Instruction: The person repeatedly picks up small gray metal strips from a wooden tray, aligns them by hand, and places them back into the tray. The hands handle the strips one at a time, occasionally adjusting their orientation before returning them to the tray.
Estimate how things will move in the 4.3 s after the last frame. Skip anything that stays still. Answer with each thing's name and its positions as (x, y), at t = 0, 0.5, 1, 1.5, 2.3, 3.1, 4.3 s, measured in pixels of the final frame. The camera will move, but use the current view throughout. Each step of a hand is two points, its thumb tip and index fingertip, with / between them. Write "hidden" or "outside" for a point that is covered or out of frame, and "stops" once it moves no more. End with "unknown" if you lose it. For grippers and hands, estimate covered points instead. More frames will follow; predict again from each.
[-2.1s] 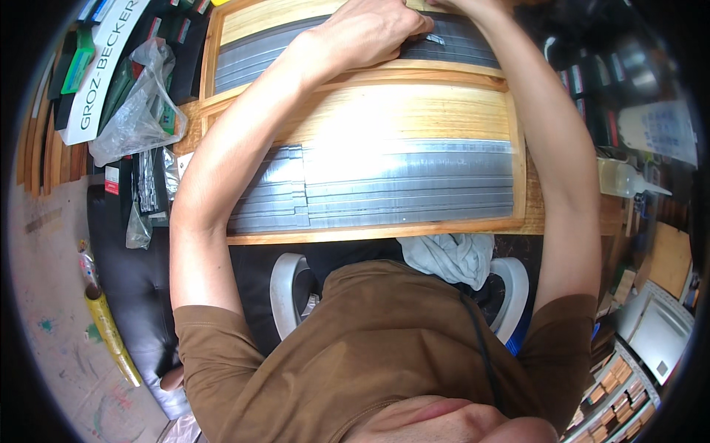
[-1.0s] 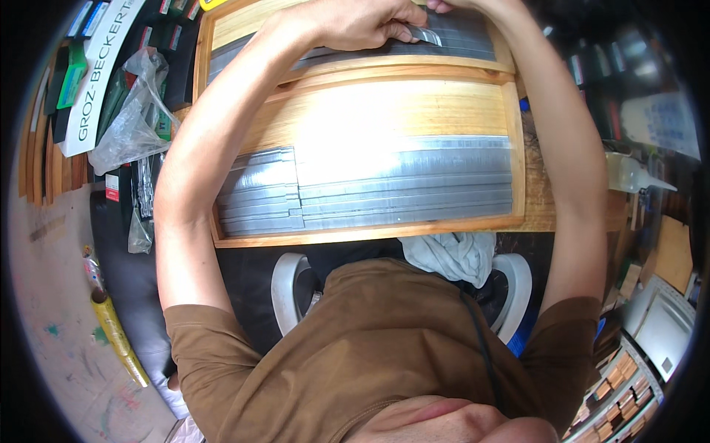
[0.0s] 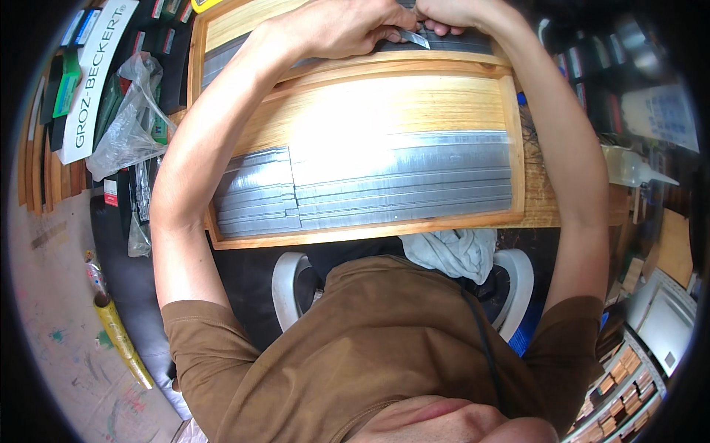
small stack of gray metal strips: (415, 38) (415, 38) (414, 38) (345, 33) (227, 50) (328, 55) (222, 54)
left hand: (390, 33)/(399, 31) (387, 31)/(394, 35) (392, 36)/(396, 35) outside (204, 28)/(216, 24) (337, 75)/(354, 57) (168, 93)/(166, 84)
right hand: (425, 7)/(428, 24) (426, 10)/(434, 26) (430, 38)/(432, 27) (440, 51)/(444, 21) (455, 43)/(452, 21) (331, 70)/(308, 43) (204, 22)/(204, 28)

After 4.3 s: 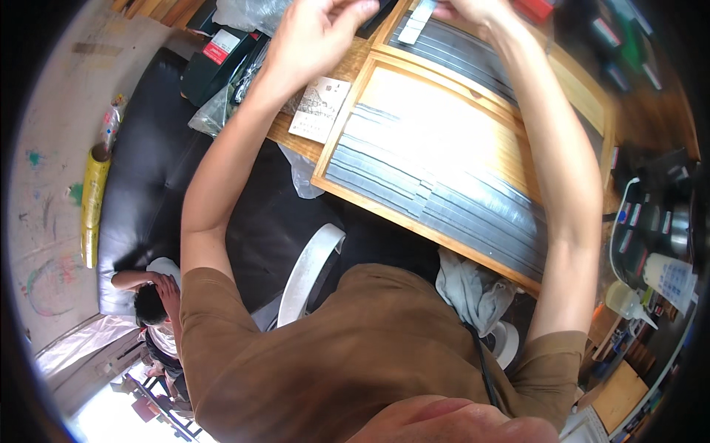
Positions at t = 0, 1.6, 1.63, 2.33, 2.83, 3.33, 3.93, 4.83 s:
small stack of gray metal strips: hidden hidden hidden hidden hidden (428, 170) (452, 223) (475, 285)
left hand: (375, 12)/(368, 1) (417, 72)/(403, 54) (416, 71)/(403, 55) (414, 235)/(423, 217) (414, 237)/(422, 222) (416, 235)/(420, 218) (434, 196)/(443, 173) (482, 288)/(483, 283)
right hand: outside (411, 19)/(411, 23) (416, 19)/(416, 22) (453, 147)/(446, 134) (453, 135)/(451, 126) (447, 139)/(448, 134) (432, 179)/(436, 171) (447, 314)/(450, 307)

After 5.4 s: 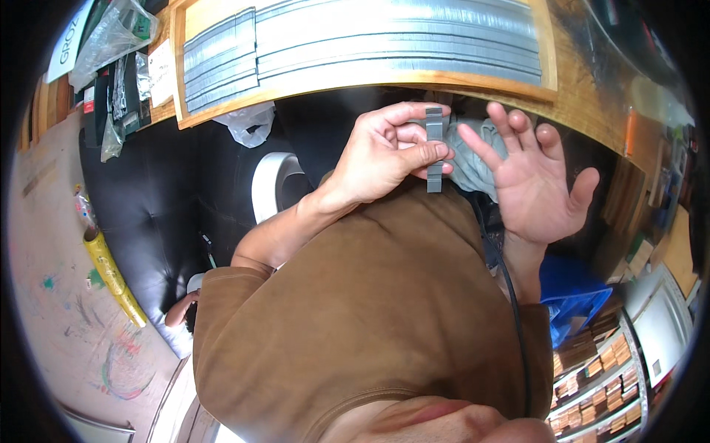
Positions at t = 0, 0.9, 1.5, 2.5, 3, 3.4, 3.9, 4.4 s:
small stack of gray metal strips: (435, 150) (432, 152) (436, 158) (431, 168) (427, 141) (459, 142) (454, 143) (448, 145)
pale gray cloth rag: (472, 157) (472, 157) (472, 157) (472, 157) (472, 157) (483, 156) (477, 160) (487, 154)
left hand: (444, 146)/(446, 112) (440, 150)/(446, 116) (444, 155)/(451, 121) (434, 152)/(445, 134) (437, 151)/(440, 135) (464, 152)/(466, 144) (468, 172)/(481, 165) (452, 162)/(456, 153)
right hand: (589, 177)/(538, 126) (588, 165)/(530, 117) (593, 161)/(528, 112) (421, 214)/(427, 112) (450, 168)/(469, 111) (491, 147)/(502, 134) (488, 152)/(482, 139) (498, 137)/(510, 116)

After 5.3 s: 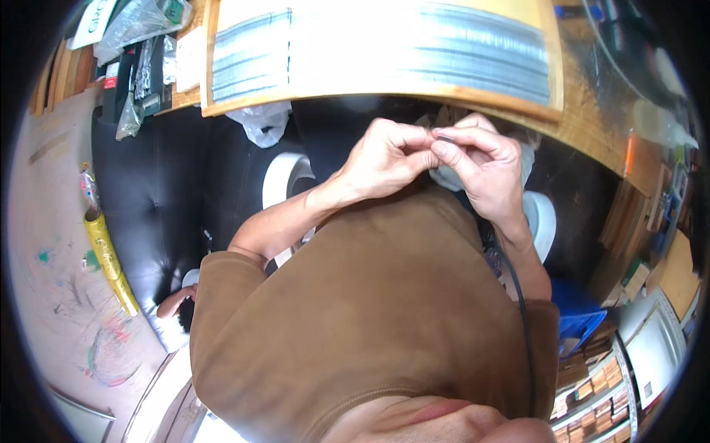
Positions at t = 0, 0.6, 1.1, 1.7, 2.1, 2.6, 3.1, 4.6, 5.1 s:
small stack of gray metal strips: (440, 138) (435, 136) (429, 154) (421, 147) (425, 152) outside outside outside outside
left hand: (444, 154)/(447, 149) (435, 158)/(439, 151) (442, 138)/(443, 136) (420, 158)/(426, 145) (423, 161)/(437, 149) outside outside stops
right hand: (439, 140)/(436, 128) (428, 142)/(428, 133) (433, 121)/(426, 116) (417, 155)/(416, 142) (421, 158)/(423, 145) outside outside outside outside

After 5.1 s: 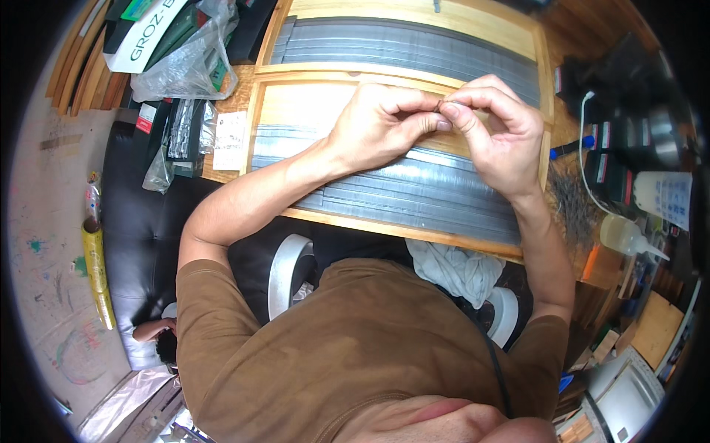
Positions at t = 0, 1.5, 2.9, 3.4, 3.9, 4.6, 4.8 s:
small stack of gray metal strips: (443, 107) (442, 110) (390, 263) (413, 273) (410, 254) (399, 261) (400, 262)
left hand: (445, 124)/(452, 113) (442, 126)/(451, 119) (392, 270)/(390, 271) (423, 268)/(429, 267) (408, 264)/(409, 258) (400, 268)/(403, 263) (399, 266)/(402, 260)
right hand: (450, 106)/(449, 104) (435, 115)/(434, 105) (387, 269)/(386, 261) (421, 250)/(415, 245) (406, 258)/(406, 248) (394, 266)/(397, 259) (394, 266)/(398, 259)

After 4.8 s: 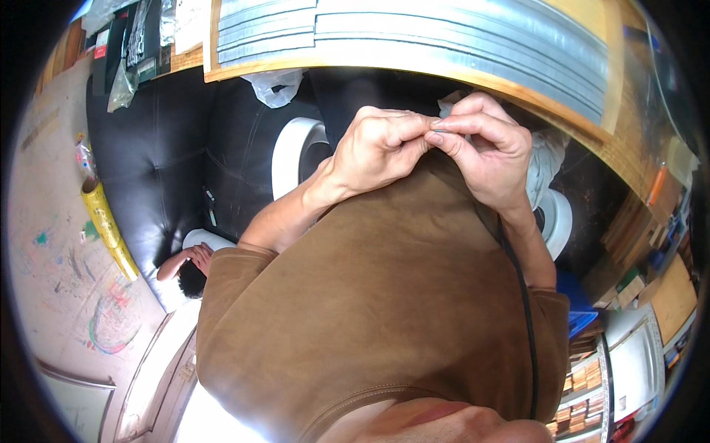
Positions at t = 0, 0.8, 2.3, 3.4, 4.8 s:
small stack of gray metal strips: (438, 131) (434, 133) (442, 133) (455, 129) (455, 136)
left hand: (436, 138)/(440, 130) (435, 141)/(440, 132) (445, 143)/(442, 140) (454, 148)/(444, 152) (470, 123)/(474, 124)
right hand: (430, 135)/(434, 124) (430, 136)/(430, 127) (444, 134)/(440, 129) (467, 120)/(452, 125) (470, 104)/(452, 101)

